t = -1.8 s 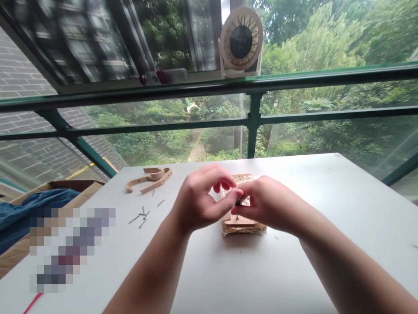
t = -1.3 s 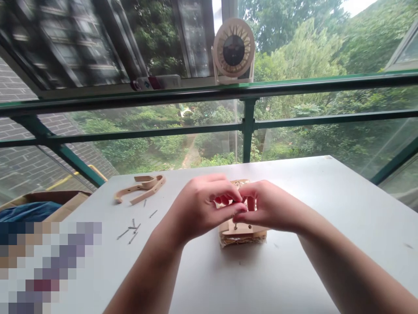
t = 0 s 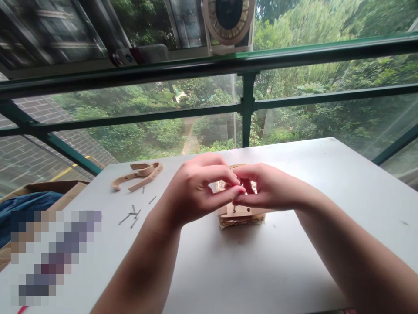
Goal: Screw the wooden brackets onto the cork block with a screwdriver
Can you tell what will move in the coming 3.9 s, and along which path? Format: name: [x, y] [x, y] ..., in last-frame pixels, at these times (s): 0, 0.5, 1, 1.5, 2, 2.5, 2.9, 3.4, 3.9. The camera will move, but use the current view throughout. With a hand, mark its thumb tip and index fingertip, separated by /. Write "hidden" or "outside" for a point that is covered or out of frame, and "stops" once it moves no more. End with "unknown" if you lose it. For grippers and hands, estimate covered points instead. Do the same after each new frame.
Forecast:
black-handled screwdriver: [236, 194] [238, 189] [234, 195] [236, 195] [238, 194] [240, 188] [237, 188] [244, 186] [238, 195]
small metal screw: [234, 210] [231, 212] [225, 214] [226, 213] [226, 213] [227, 212] [229, 211] stops
left hand: [241, 188]/[238, 189] [241, 192]/[247, 192] [240, 194]/[242, 194] [240, 201]/[246, 199] [238, 202]/[250, 201] [238, 190]/[247, 189] [236, 186]/[244, 186] [244, 193]/[250, 195] [222, 217]/[222, 201]
right hand: [239, 200]/[238, 197] [246, 202]/[243, 203] [241, 206]/[238, 205] [240, 213]/[237, 208] [245, 213]/[236, 212] [237, 201]/[239, 202] [238, 198]/[236, 199] [251, 199]/[242, 196] [248, 197]/[234, 198]

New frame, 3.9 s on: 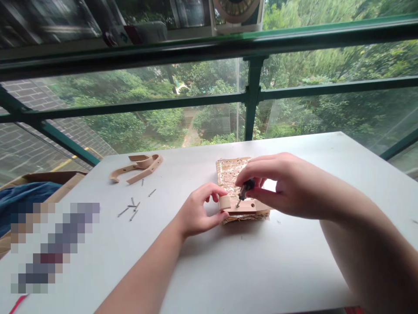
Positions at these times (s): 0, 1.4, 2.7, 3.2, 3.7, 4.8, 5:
black-handled screwdriver: [245, 189] [241, 184] [240, 182] [239, 187] [244, 191] [242, 188] [242, 186]
left hand: [225, 211]/[225, 195] [231, 212]/[234, 205] [231, 213]/[235, 205] [230, 211]/[233, 206] [230, 212]/[234, 206] [235, 205]/[234, 206] [234, 205]/[234, 206]
right hand: [256, 191]/[241, 192] [235, 183]/[244, 183] [235, 180]/[245, 181] [239, 182]/[246, 189] [251, 190]/[253, 196] [257, 190]/[239, 188] [255, 187]/[241, 187]

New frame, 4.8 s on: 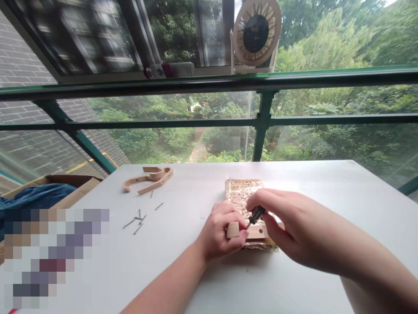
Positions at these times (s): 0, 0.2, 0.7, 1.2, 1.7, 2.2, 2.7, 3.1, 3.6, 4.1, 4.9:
left hand: [245, 231]/[244, 232] [243, 231]/[244, 232] [242, 229]/[244, 232] [246, 230]/[245, 230] [247, 231]/[246, 230] [249, 235]/[246, 231] stops
right hand: [271, 219]/[253, 215] [269, 215]/[255, 214] [259, 215]/[264, 214] [265, 214]/[261, 208] [275, 214]/[267, 215] [266, 214]/[272, 215] [259, 207]/[278, 219] [254, 205]/[253, 210] [269, 221]/[258, 218] [269, 216]/[265, 219] [263, 215]/[277, 219]

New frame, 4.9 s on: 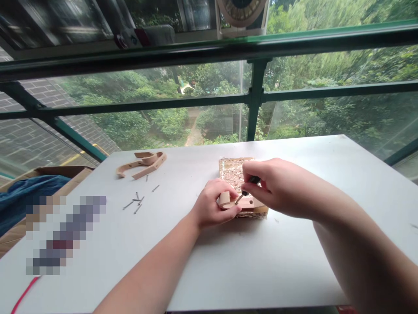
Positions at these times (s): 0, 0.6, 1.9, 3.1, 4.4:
black-handled screwdriver: [249, 187] [247, 186] [240, 183] [242, 184] [246, 184]
right hand: [248, 185]/[261, 187] [255, 189]/[253, 184] [245, 183]/[239, 181] [249, 186]/[241, 186] [248, 187]/[249, 185]

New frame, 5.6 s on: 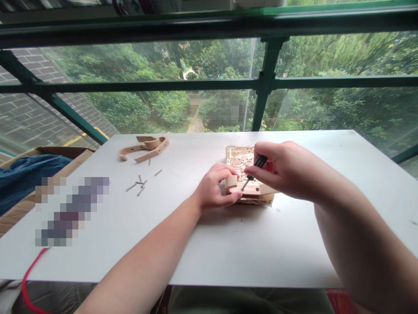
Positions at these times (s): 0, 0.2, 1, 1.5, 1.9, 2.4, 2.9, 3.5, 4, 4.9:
right hand: [250, 170]/[265, 169] [250, 170]/[260, 170] [267, 173]/[252, 173] [262, 173]/[251, 173] [257, 171]/[257, 169] [251, 170]/[259, 171] [250, 163]/[270, 170] [264, 167]/[259, 167] [253, 164]/[270, 168] [247, 159]/[264, 175]

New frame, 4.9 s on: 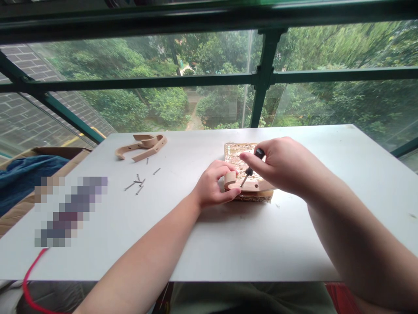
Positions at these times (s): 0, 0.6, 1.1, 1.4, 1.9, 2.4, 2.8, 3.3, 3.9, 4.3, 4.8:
right hand: [245, 155]/[263, 171] [258, 177]/[247, 172] [262, 170]/[251, 172] [261, 171]/[255, 173] [255, 170]/[260, 169] [249, 157]/[266, 161] [242, 166]/[247, 167] [259, 167]/[255, 165] [253, 160]/[271, 166] [262, 163]/[252, 158] [257, 167]/[263, 167]

